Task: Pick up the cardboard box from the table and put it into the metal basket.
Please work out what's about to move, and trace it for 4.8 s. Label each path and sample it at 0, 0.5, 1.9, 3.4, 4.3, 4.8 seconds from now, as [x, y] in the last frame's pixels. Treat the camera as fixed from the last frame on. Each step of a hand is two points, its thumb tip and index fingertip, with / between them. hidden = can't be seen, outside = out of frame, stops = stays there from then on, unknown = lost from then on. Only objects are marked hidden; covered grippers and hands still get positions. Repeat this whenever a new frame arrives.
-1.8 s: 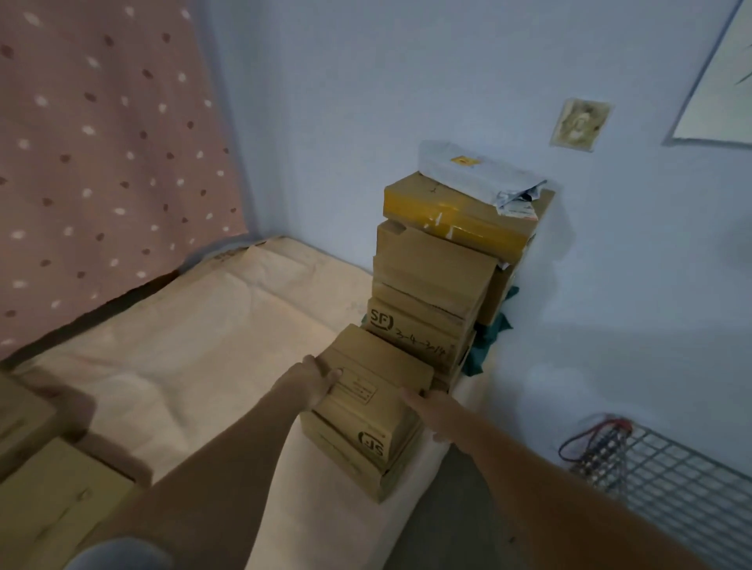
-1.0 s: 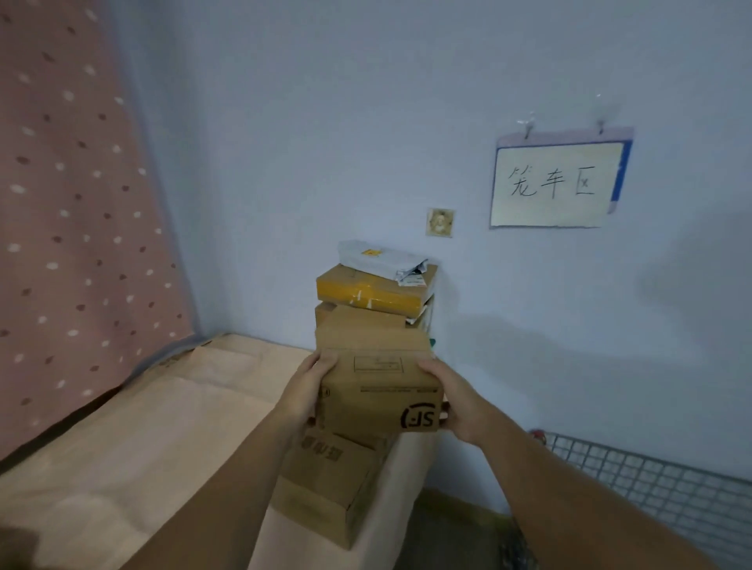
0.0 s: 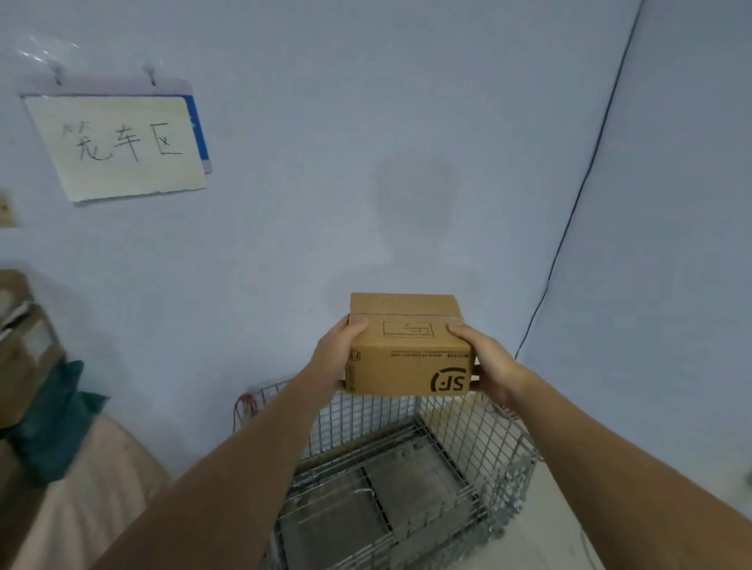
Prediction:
SF-logo cardboard box without label: [408, 344] [457, 347] [416, 430] [410, 428] stops
left hand: [365, 320]/[371, 319] [431, 323]/[428, 324] [420, 427]/[405, 427] [375, 249]/[352, 233] outside outside
right hand: [449, 327]/[439, 338] [492, 325]/[483, 339] [421, 432]/[424, 435] [405, 246]/[404, 231] [168, 321]/[130, 266] outside

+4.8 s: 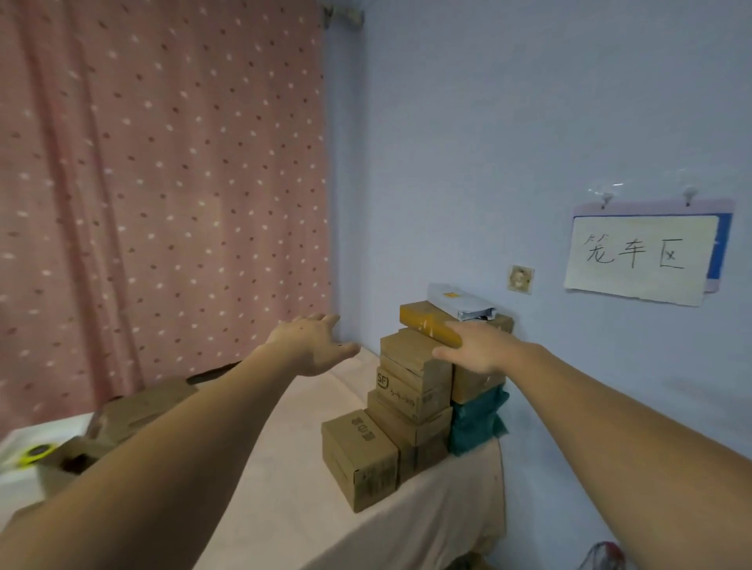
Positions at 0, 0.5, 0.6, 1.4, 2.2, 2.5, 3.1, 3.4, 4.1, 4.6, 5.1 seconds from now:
cardboard box printed 纸巾盒: [360, 458] [360, 458] [360, 458] [359, 449] [334, 316] [371, 319] [663, 545] outside outside outside outside
left hand: [360, 342]/[333, 311] [334, 358]/[318, 339] [334, 362]/[319, 348] [341, 423]/[330, 428] [308, 306]/[317, 309] [346, 303]/[358, 307] [596, 457]/[623, 478] outside outside outside outside
right hand: [429, 349]/[441, 331] [374, 352]/[390, 335] [369, 357]/[381, 343] [373, 446]/[389, 476] [365, 297]/[369, 308] [412, 306]/[410, 315] outside outside outside outside outside

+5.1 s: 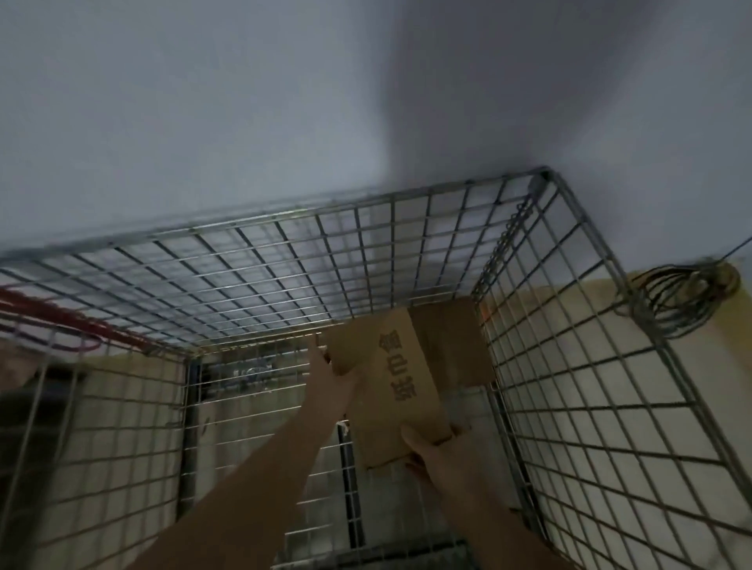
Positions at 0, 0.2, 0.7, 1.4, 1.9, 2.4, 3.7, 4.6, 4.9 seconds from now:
cardboard box printed 纸巾盒: [385, 384] [392, 371] [392, 356] stops
left hand: [366, 369]/[329, 336] [379, 391]/[358, 354] [382, 399]/[365, 367] outside unknown
right hand: [401, 431]/[429, 422] [396, 417]/[404, 422] [407, 397]/[409, 406] [449, 55]/[473, 85] unknown

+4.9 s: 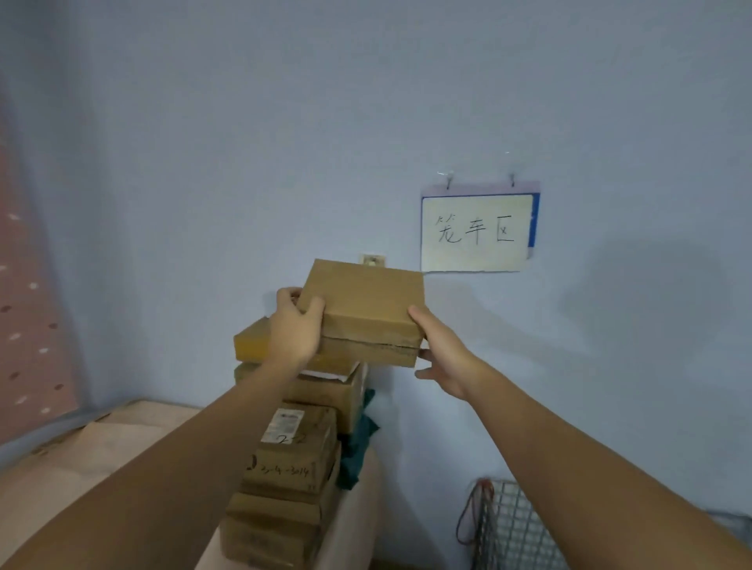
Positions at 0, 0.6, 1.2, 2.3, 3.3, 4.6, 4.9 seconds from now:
plain flat cardboard box: [364, 313] outside outside outside outside outside outside
left hand: [317, 292]/[305, 293] outside outside outside/[742, 489] outside outside/[713, 402] outside/[707, 318]
right hand: [408, 305]/[401, 308] outside outside outside outside outside outside

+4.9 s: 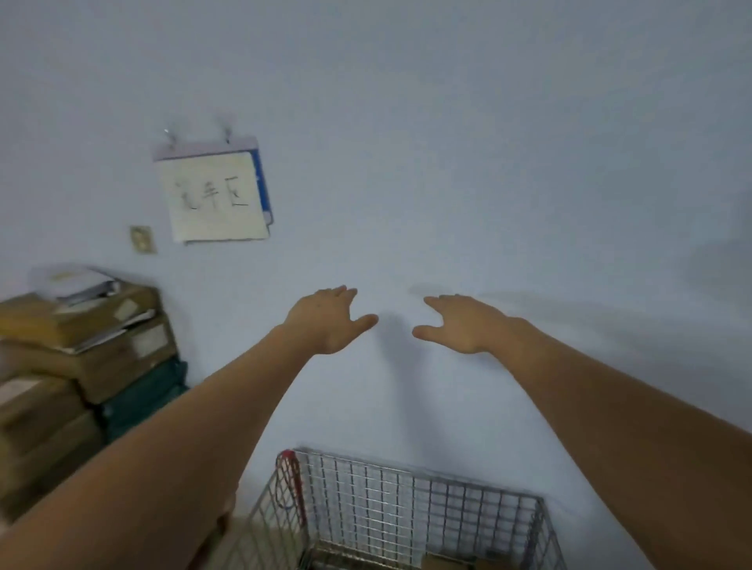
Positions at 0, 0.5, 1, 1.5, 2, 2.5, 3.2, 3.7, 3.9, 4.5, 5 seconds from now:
SF cardboard box with white label marked 2-2: [33, 409] [33, 409] [33, 409] [33, 409] [33, 409] [29, 419] outside outside [59, 379] [318, 553] [452, 511]
left hand: [374, 315]/[351, 284] outside outside outside outside outside outside outside outside/[9, 360] [250, 485]/[287, 493] [415, 451]/[430, 465]
right hand: [413, 328]/[428, 293] [37, 375]/[89, 305] outside outside outside [13, 397]/[53, 406] outside outside [10, 369]/[32, 379] outside [501, 504]/[514, 519]

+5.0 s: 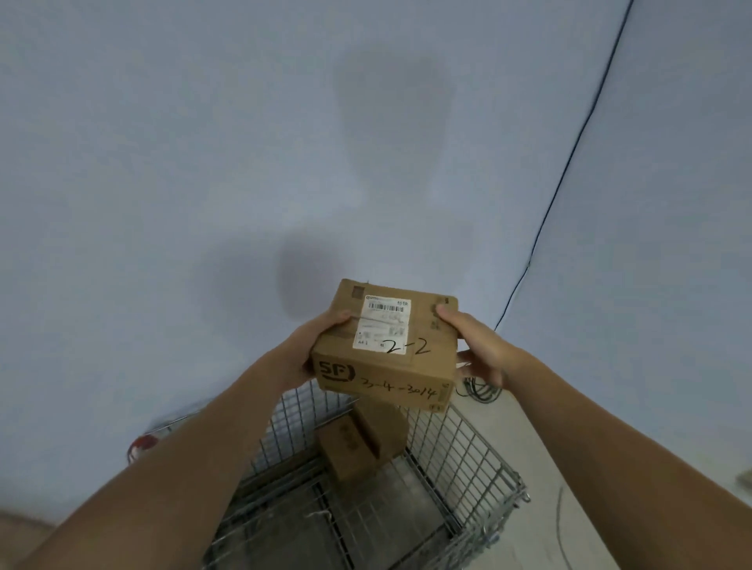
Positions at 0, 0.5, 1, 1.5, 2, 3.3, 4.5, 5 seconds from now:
SF cardboard box with white label marked 2-2: [387, 344] [355, 348] [338, 411] [348, 427] [346, 421] hidden hidden hidden
left hand: [352, 315]/[357, 325] [313, 332]/[321, 344] [340, 415]/[317, 418] [344, 435]/[329, 439] [345, 423]/[332, 424] unknown
right hand: [434, 307]/[428, 322] [377, 333]/[387, 337] [356, 417]/[363, 424] [358, 444]/[361, 447] [361, 429]/[365, 443] outside outside outside

